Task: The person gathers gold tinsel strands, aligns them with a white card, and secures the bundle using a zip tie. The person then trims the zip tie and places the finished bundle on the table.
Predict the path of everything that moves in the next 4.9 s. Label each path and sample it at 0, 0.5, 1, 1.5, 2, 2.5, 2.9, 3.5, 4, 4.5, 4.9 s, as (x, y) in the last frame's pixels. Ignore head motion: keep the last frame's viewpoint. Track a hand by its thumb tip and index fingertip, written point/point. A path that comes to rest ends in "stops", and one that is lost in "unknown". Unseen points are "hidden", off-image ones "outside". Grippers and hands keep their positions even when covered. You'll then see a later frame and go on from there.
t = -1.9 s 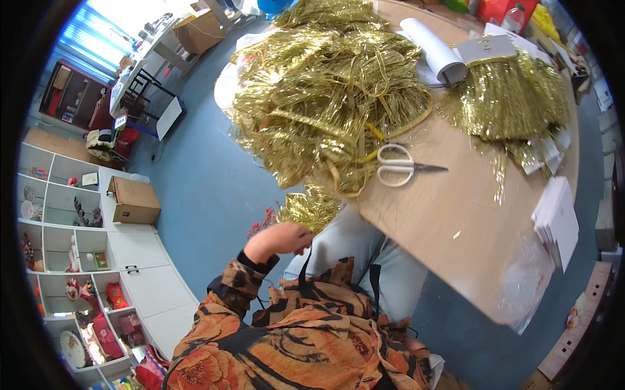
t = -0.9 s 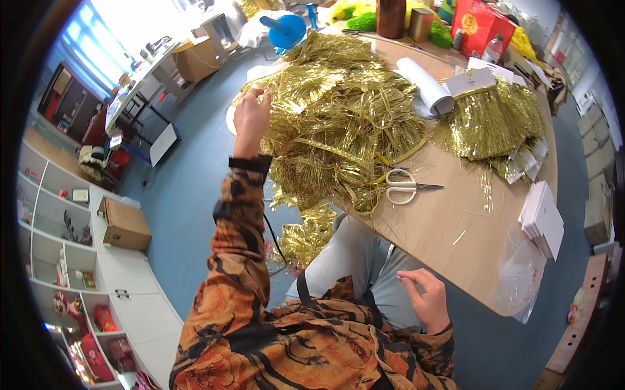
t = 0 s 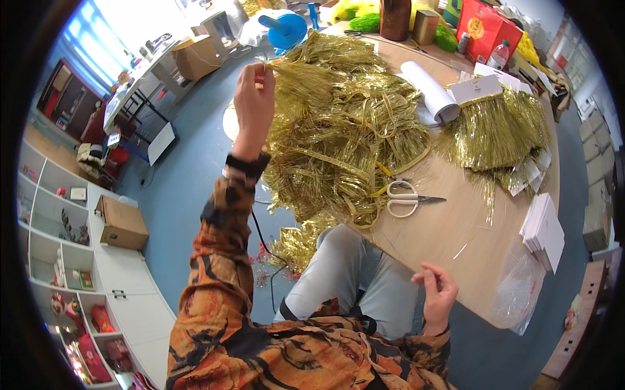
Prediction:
gold tinsel fringe garland: (298, 93) (343, 248) (403, 326) (351, 329) (311, 354) (354, 286) (415, 318) (420, 333) (375, 333) (330, 335) (297, 317)
left hand: (272, 75)/(267, 74) (354, 306)/(359, 301) (385, 336)/(386, 327) (297, 376)/(288, 368) (131, 267)/(143, 277) (205, 197)/(205, 196) (398, 297)/(406, 290) (397, 313)/(398, 309) (368, 333)/(367, 325) (289, 324)/(284, 316) (225, 286)/(216, 278)
right hand: (424, 271)/(419, 264) (363, 266)/(361, 257) (410, 347)/(420, 336) (465, 308)/(490, 304) (541, 315)/(558, 313) (460, 319)/(460, 309) (443, 349)/(452, 338) (443, 360)/(453, 351) (382, 342)/(382, 332) (397, 358)/(397, 351) (414, 356)/(416, 349)

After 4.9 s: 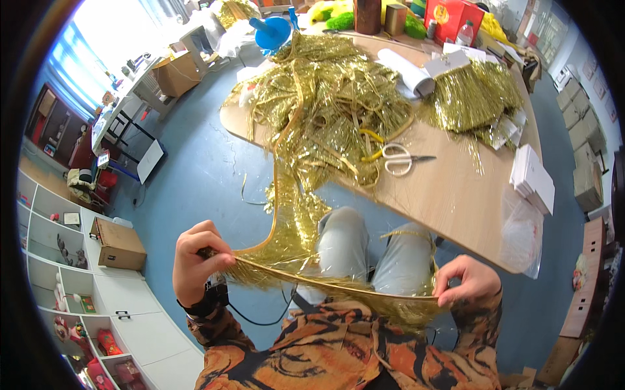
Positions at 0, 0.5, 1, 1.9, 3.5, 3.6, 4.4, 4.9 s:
gold tinsel fringe garland: (317, 278) (337, 249) (297, 188) (378, 278) (442, 241) (441, 245) (443, 243) (439, 230)
white header card: (539, 177) (539, 177) (539, 177) (539, 177) (539, 177) (539, 177) (537, 181) (527, 196)
left hand: (241, 258)/(230, 252) (293, 79)/(276, 93) (136, 151)/(140, 153) (317, 218)/(312, 221) (402, 232)/(406, 222) (415, 239)/(421, 222) (435, 247)/(436, 249) (427, 232)/(430, 228)
right hand: (439, 306)/(440, 299) (409, 286)/(408, 282) (417, 273)/(416, 270) (440, 290)/(437, 286) (480, 258)/(477, 256) (471, 262)/(469, 258) (535, 201)/(536, 194) (545, 211)/(545, 209)

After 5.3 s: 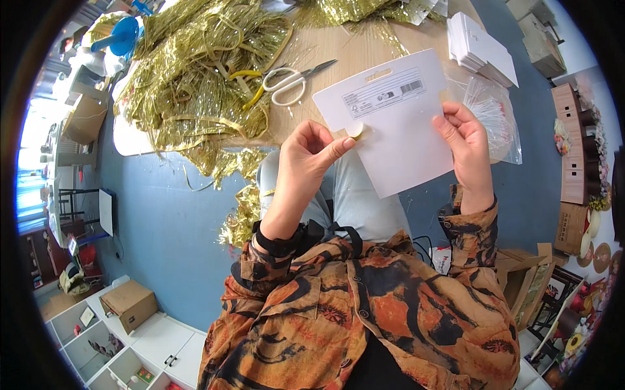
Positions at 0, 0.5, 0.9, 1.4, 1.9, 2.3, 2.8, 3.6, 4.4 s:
gold tinsel fringe garland: (244, 214) (244, 215) (245, 211) (245, 208) (349, 145) (342, 146) (339, 149) (341, 178) (342, 197)
white header card: (393, 122) (366, 123) (368, 119) (369, 121) (365, 138) (364, 148) (365, 157) (352, 182) (340, 197)
left hand: (351, 137)/(335, 139) (352, 134)/(350, 137) (354, 143)/(350, 139) (358, 152)/(355, 149) (324, 162)/(315, 159) (310, 162)/(301, 161) (310, 164)/(299, 165) (293, 179)/(299, 170) (328, 152)/(338, 151)
right hand: (437, 118)/(428, 109) (423, 108)/(435, 92) (365, 154)/(358, 129) (376, 149)/(367, 127) (412, 131)/(399, 119) (413, 133)/(401, 122) (415, 138)/(402, 126) (388, 150)/(368, 139) (358, 166)/(329, 140)

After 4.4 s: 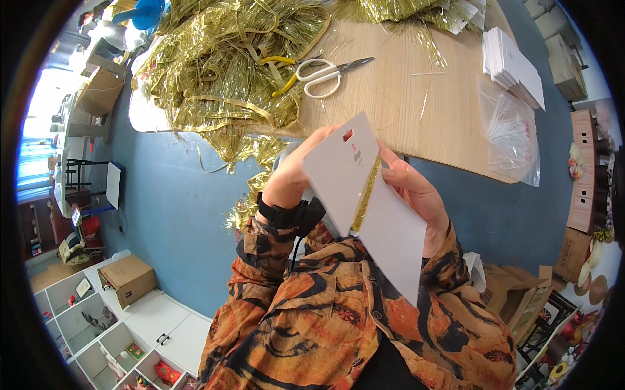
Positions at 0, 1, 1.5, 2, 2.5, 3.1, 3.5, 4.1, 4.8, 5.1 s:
gold tinsel fringe garland: (365, 200) (382, 117) (355, 123) (344, 128) (346, 131) (349, 123) (351, 120) (361, 130) (355, 122) (355, 123)
white header card: (369, 203) (403, 121) (378, 111) (373, 111) (374, 111) (377, 112) (375, 112) (375, 113) (379, 114) (380, 113)
left hand: (357, 153)/(366, 153) (351, 130)/(353, 131) (349, 128)/(343, 139) (334, 134)/(327, 144) (339, 137)/(334, 148) (341, 132)/(336, 144) (340, 129)/(339, 136) (356, 144)/(344, 144) (350, 132)/(349, 135) (351, 132)/(346, 135)
right hand: (387, 172)/(358, 141) (433, 153)/(400, 146) (358, 153)/(358, 111) (364, 153)/(354, 114) (367, 152)/(354, 115) (367, 149)/(361, 120) (367, 148)/(357, 123) (363, 148)/(359, 128) (367, 146)/(361, 123) (366, 146)/(361, 123)

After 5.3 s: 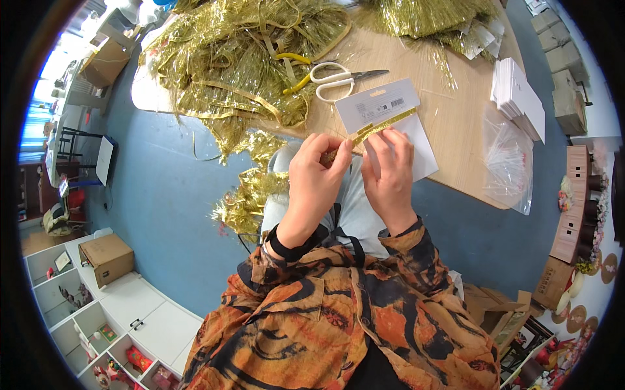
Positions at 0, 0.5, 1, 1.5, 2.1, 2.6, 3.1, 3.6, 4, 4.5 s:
gold tinsel fringe garland: (363, 136) (360, 137) (373, 158) (367, 161) (360, 161) (368, 194) (355, 187) stops
white header card: (388, 125) (389, 127) (393, 156) (390, 170) (380, 171) (385, 155) (408, 173) (406, 175) (402, 169) (397, 166)
left hand: (348, 145)/(340, 150) (342, 144)/(335, 149) (350, 161)/(346, 158) (332, 175)/(321, 176) (331, 172)/(320, 180) (383, 206)/(377, 186) (336, 174)/(327, 164) (339, 174)/(327, 163) (335, 167)/(330, 155) (339, 169)/(335, 166)
right hand: (369, 155)/(370, 133) (371, 159)/(371, 135) (410, 181)/(409, 157) (444, 171)/(428, 146) (435, 164)/(420, 142) (388, 192)/(400, 168) (458, 173)/(451, 156) (460, 171)/(453, 155) (453, 166)/(445, 149) (446, 157)/(438, 144)

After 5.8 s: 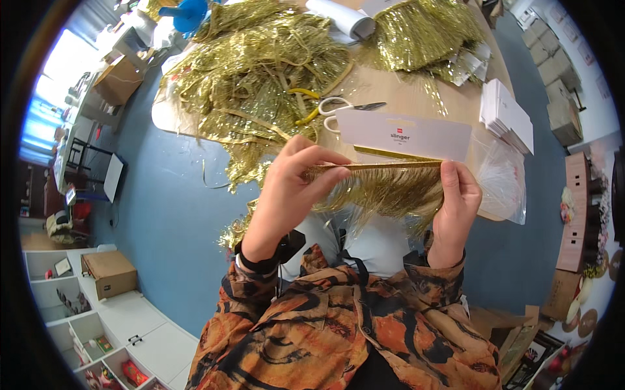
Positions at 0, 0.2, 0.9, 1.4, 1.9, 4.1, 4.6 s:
gold tinsel fringe garland: (381, 188) (387, 189) (382, 198) (385, 201) (368, 204) (355, 206) (375, 217)
white header card: (402, 158) (399, 159) (403, 164) (402, 162) (371, 147) (386, 164) (359, 162)
left hand: (345, 175)/(341, 162) (345, 172)/(337, 160) (350, 177)/(343, 164) (354, 179)/(346, 176) (357, 184)/(344, 184) (362, 199)/(353, 194) (374, 197)/(378, 183)
right hand: (446, 162)/(436, 163) (448, 163)/(436, 163) (455, 161)/(442, 157) (454, 159)/(441, 153) (408, 147)/(419, 137) (382, 200)/(399, 174) (391, 182)/(391, 174)

